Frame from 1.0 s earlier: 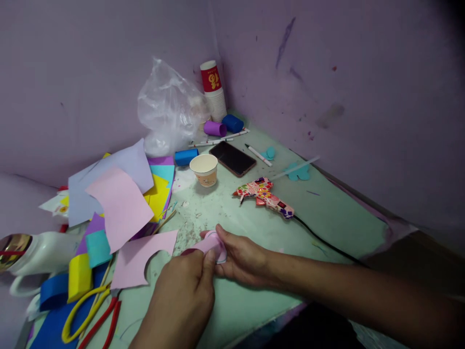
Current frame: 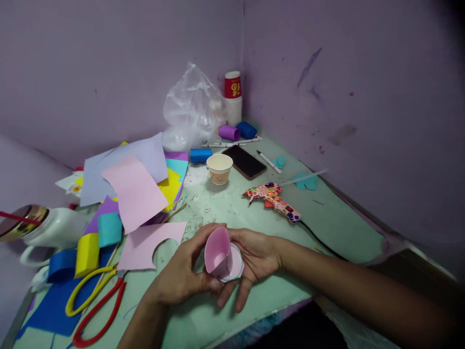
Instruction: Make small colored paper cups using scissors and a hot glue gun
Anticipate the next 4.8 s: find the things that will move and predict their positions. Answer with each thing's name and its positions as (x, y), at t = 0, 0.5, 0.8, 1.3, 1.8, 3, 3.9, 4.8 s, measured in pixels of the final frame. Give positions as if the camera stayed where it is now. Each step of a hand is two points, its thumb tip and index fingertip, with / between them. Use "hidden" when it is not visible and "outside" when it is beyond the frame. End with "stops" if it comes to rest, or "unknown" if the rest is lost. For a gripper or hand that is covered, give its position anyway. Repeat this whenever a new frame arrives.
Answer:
pink paper cup with round base: (222, 256) (200, 239) (226, 253) (226, 250) (221, 248) (225, 249) (216, 259) (219, 258)
colorful hot glue gun: (272, 199) (272, 199) (272, 199) (272, 199) (272, 199) (272, 197) (280, 246) (260, 250)
left hand: (226, 285)/(225, 227) (214, 253)/(203, 226) (228, 262)/(224, 236) (226, 262)/(232, 246) (215, 258)/(209, 235) (218, 257)/(213, 243) (198, 259)/(203, 250) (201, 260)/(206, 250)
right hand: (215, 229)/(207, 277) (236, 208)/(221, 225) (245, 257)/(236, 216) (225, 262)/(209, 230) (228, 264)/(209, 231) (276, 210)/(280, 201) (288, 263)/(283, 267) (274, 267)/(259, 264)

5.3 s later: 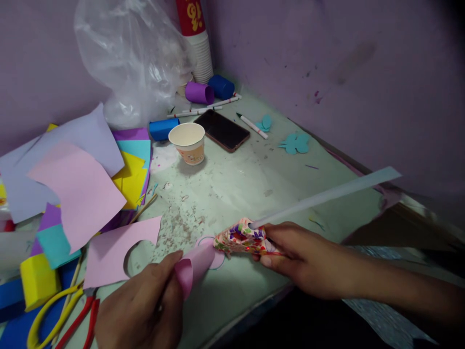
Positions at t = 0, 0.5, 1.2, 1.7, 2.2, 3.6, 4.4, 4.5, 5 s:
pink paper cup with round base: (198, 264) (199, 265) (208, 257) (207, 256) (170, 286) (189, 274) (206, 272) (208, 269) (211, 265)
colorful hot glue gun: (243, 239) (237, 233) (257, 184) (261, 183) stops
left hand: (174, 275)/(182, 258) (174, 277)/(183, 259) (194, 263)/(198, 242) (197, 260)/(201, 241) (68, 319)/(119, 241) (31, 314)/(104, 274) (138, 252)/(146, 241) (147, 249)/(154, 238) (165, 241)/(165, 234)
right hand: (263, 254)/(250, 257) (255, 248)/(242, 247) (263, 196)/(264, 200) (269, 192)/(269, 179) (205, 303)/(186, 239) (184, 273)/(177, 268) (213, 281)/(201, 285) (211, 277)/(203, 280) (213, 277)/(203, 272)

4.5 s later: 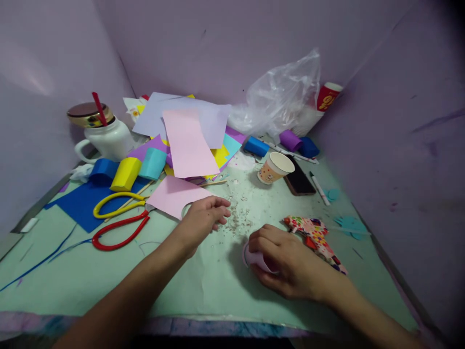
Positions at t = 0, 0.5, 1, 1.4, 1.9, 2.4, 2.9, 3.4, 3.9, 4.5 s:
pink paper cup with round base: (256, 257) (257, 256) (260, 259) (259, 259) (263, 259) (256, 241) (247, 234) (245, 227) (242, 221) (243, 226)
left hand: (227, 209)/(230, 206) (230, 214)/(233, 210) (232, 201)/(229, 198) (230, 202)/(228, 202) (241, 259)/(252, 233) (249, 253)/(254, 224) (244, 253)/(254, 219) (246, 229)/(237, 202) (234, 230)/(232, 193) (245, 233)/(245, 211)
right hand: (258, 264)/(250, 261) (256, 265)/(249, 256) (258, 267)/(243, 242) (253, 281)/(246, 237) (246, 297)/(269, 229) (249, 255)/(246, 222) (235, 257)/(240, 198) (243, 259)/(248, 192) (268, 208)/(246, 216) (258, 205)/(237, 207)

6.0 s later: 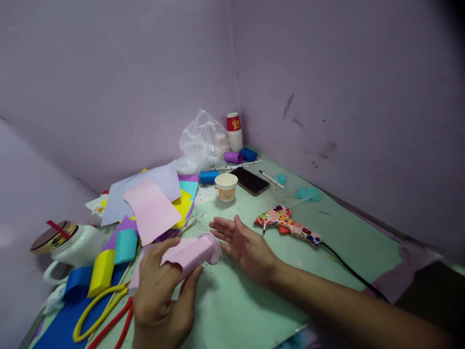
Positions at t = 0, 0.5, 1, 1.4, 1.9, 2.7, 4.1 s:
pink paper cup with round base: (191, 254) (215, 275) (215, 271) (214, 278) (219, 291) (200, 267) (191, 196)
left hand: (192, 265)/(197, 257) (206, 287)/(211, 305) (204, 281)/(217, 290) (206, 278)/(214, 277) (162, 270)/(183, 263) (171, 248)/(178, 250) (188, 249)/(193, 253)
right hand: (231, 214)/(214, 222) (222, 225)/(199, 245) (223, 220)/(201, 238) (232, 220)/(225, 220) (242, 299)/(223, 241) (200, 253)/(189, 242) (176, 178)/(181, 172)

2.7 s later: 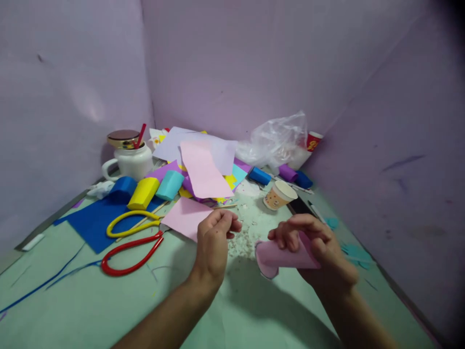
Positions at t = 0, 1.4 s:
pink paper cup with round base: (283, 254) (252, 180)
left hand: (233, 214)/(237, 221) (244, 225)/(242, 231)
right hand: (314, 245)/(293, 226) (252, 155)/(255, 152)

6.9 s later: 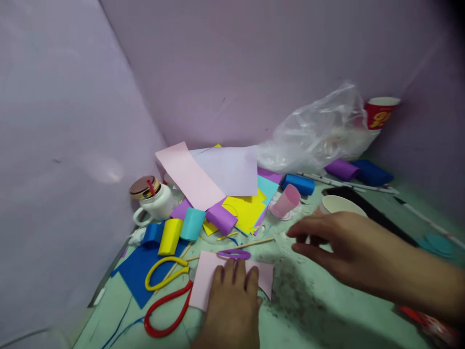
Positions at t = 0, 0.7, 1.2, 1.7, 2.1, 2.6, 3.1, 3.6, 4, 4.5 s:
pink sheet with circular cutout: (226, 278) (228, 307) (230, 307) (228, 305) (228, 305) (228, 305) (228, 305) (228, 305) (228, 305) (220, 297)
clear round plastic lid: hidden hidden hidden hidden (196, 219) (191, 219) (189, 242) (268, 265) (284, 276) (324, 245)
left hand: (253, 297)/(256, 270) (254, 310)/(253, 284) (255, 325)/(254, 285) (204, 238)/(202, 228) (197, 218)/(199, 219) (194, 210)/(199, 212) (176, 246)/(156, 243) (241, 275)/(231, 269) (242, 277)/(242, 282) (265, 346)/(276, 318)

